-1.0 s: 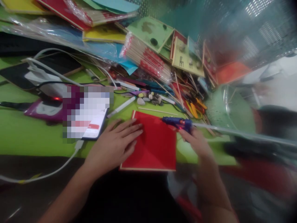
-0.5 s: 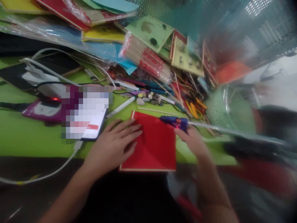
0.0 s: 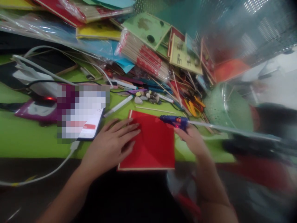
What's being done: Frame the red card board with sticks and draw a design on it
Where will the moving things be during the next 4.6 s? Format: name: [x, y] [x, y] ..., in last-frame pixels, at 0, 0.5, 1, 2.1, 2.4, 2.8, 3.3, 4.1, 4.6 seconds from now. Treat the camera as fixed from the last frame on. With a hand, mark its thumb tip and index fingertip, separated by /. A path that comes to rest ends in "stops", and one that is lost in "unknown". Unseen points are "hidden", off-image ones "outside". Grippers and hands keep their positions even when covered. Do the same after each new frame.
blue hot glue gun: [177, 121] [184, 124] [182, 124] [186, 125] [191, 127] [192, 127] [193, 127] [184, 125] [192, 127]
right hand: [175, 128]/[175, 132] [181, 130]/[183, 136] [179, 129]/[180, 134] [182, 131]/[186, 138] [188, 132]/[192, 140] [189, 132]/[192, 139] [190, 133]/[192, 139] [180, 130]/[182, 135] [188, 133]/[191, 140]

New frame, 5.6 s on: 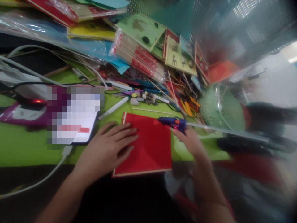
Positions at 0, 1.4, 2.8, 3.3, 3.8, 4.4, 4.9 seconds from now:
blue hot glue gun: [175, 123] [190, 128] [184, 126] [207, 130] [209, 135] [206, 134] [203, 134]
left hand: [131, 146]/[139, 138] [130, 146]/[140, 137] [130, 146]/[140, 138] [130, 147]/[139, 136] [128, 147]/[140, 134] [132, 147]/[141, 136] [132, 142]/[137, 131]
right hand: [171, 130]/[173, 133] [186, 134]/[189, 141] [179, 131]/[180, 137] [206, 134]/[197, 137] [212, 134]/[203, 139] [181, 118]/[176, 117] [161, 110]/[161, 110]

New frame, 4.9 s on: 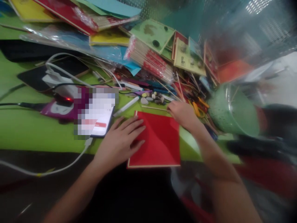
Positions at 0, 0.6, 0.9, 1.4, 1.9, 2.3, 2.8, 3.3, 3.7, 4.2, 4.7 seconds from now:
plain wooden stick: [157, 109] [155, 115] [155, 115] [154, 114] [155, 115] [155, 115] [159, 116] [159, 116] [158, 116] [158, 117] [160, 116]
left hand: [142, 138]/[147, 128] [143, 138]/[146, 128] [143, 139]/[145, 128] [143, 137]/[146, 126] [144, 135]/[148, 117] [144, 134]/[149, 117] [145, 134]/[148, 116] [146, 133]/[149, 114] [146, 133]/[148, 115] stops
right hand: [169, 109]/[169, 110] [170, 115]/[170, 117] [170, 116]/[169, 118] [170, 116]/[168, 117] [170, 116]/[168, 118] [169, 116]/[167, 118] [187, 117]/[183, 116] [179, 127]/[174, 120] [176, 127]/[172, 119] [176, 128]/[172, 119] [177, 128]/[174, 118]

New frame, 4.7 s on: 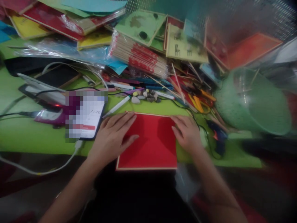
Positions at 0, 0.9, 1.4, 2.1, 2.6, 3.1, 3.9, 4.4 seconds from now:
plain wooden stick: [152, 115] [151, 115] [151, 115] [153, 116] [152, 119] [124, 147] [127, 134] [128, 135]
left hand: [136, 134]/[137, 116] [133, 129]/[132, 112] [134, 129]/[132, 112] [134, 128]/[132, 110] [134, 127]/[133, 111] [132, 127]/[129, 115] [125, 139]/[125, 136] [134, 123]/[139, 110]
right hand: [173, 127]/[170, 116] [173, 128]/[171, 114] [171, 127]/[168, 116] [175, 129]/[170, 123] [174, 139]/[169, 136] [172, 162]/[167, 152] [180, 128]/[171, 121] [174, 130]/[175, 117]

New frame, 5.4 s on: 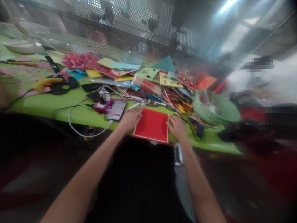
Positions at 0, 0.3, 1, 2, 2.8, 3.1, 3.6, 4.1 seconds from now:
left hand: [141, 114]/[143, 108] [141, 114]/[143, 108] [141, 113]/[144, 108] [143, 96]/[145, 96] [146, 99]/[148, 98] [147, 100]/[148, 99] [149, 95]/[149, 86] [153, 101]/[150, 106]
right hand: [167, 121]/[167, 115] [169, 120]/[169, 115] [166, 100]/[165, 100] [169, 109]/[169, 110] [164, 104]/[163, 105] [169, 98]/[170, 100] [167, 100]/[167, 101] [173, 90]/[171, 94]

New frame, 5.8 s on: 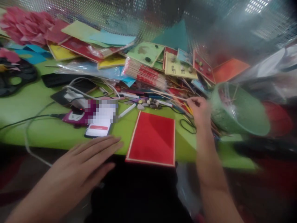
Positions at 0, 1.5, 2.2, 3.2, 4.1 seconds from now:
red-tipped wooden stick: [171, 95] [157, 115] [160, 115] [174, 110] [154, 99]
right hand: [187, 101]/[187, 101] [175, 117]/[174, 119] [176, 119]/[174, 120] [177, 112]/[174, 115] [191, 106]/[194, 98]

